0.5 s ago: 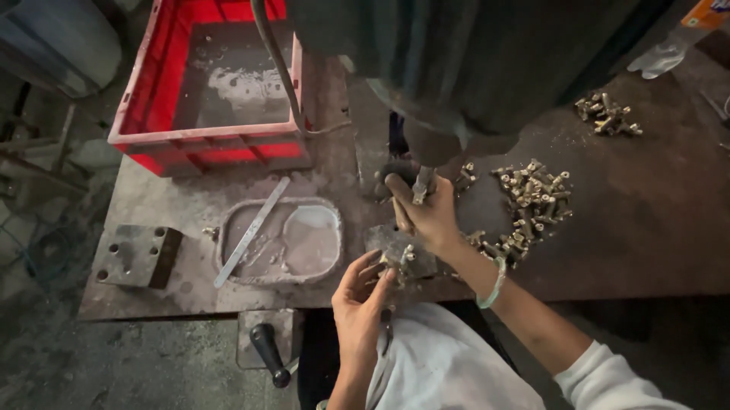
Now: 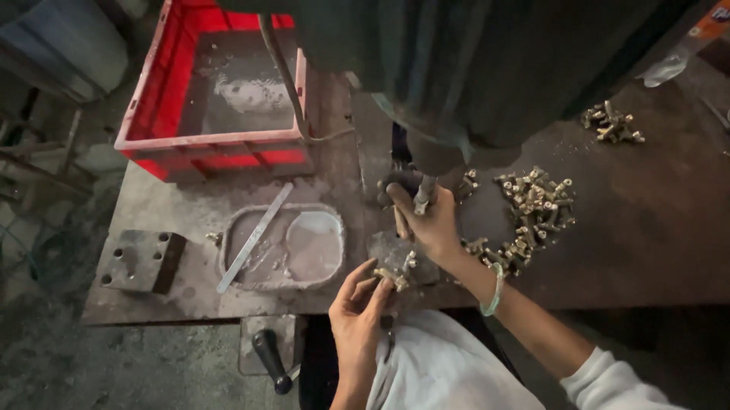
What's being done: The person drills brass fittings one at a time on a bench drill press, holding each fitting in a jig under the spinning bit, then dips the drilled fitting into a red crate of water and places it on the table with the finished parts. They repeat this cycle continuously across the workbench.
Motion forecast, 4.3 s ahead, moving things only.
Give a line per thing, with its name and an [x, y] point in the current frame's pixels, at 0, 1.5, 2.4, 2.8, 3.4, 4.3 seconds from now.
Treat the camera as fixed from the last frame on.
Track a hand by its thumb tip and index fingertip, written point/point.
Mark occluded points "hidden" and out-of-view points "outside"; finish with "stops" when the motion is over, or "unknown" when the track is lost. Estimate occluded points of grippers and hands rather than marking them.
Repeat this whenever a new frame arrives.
dark hand-held jig: [403, 191] [417, 229] [415, 250] [443, 213] [429, 208] [431, 198]
brass tee fitting: [423, 197] [428, 232] hidden hidden hidden hidden
brass tee fitting: [392, 276] hidden [394, 241] [424, 194] [405, 199] [407, 199]
left hand: [386, 285]/[376, 262] [397, 252]/[402, 227] [397, 264]/[386, 243] [422, 208]/[399, 181] [492, 221]/[495, 209] [458, 302]/[460, 299]
right hand: [391, 191]/[397, 205] [404, 232]/[407, 212] [433, 265]/[415, 249] [432, 220]/[426, 210] [409, 215]/[406, 212] [422, 216]/[413, 204]

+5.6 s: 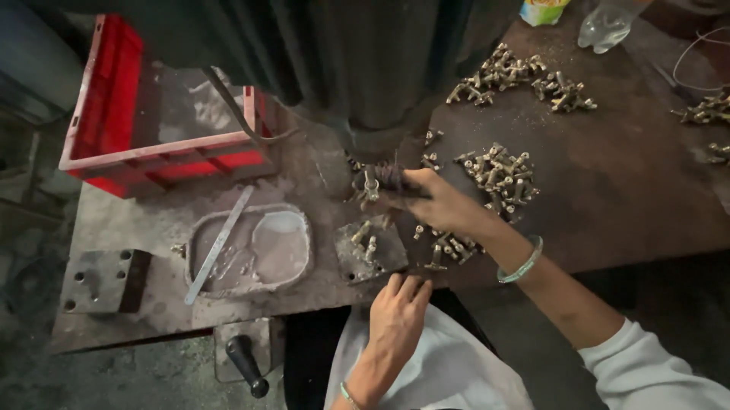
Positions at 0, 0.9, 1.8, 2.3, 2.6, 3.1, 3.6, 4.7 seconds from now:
dark hand-held jig: [394, 182] [392, 195] [385, 191] [383, 196] [388, 197] [395, 200] stops
small brass fitting: hidden hidden hidden hidden hidden [296, 270] [336, 282] [356, 238]
left hand: [423, 305]/[428, 282] [468, 198]/[472, 180] [479, 177]/[474, 164] [478, 188]/[476, 170] [395, 301]/[392, 288] [289, 275]/[293, 265] [335, 296]/[334, 287] [358, 248]/[350, 229]
right hand: [390, 201]/[375, 189] [374, 203]/[377, 198] [370, 204]/[373, 199] [377, 209]/[392, 194] [380, 209]/[385, 196] [378, 208]/[372, 208] [377, 210]/[371, 208] [379, 208]/[373, 202]

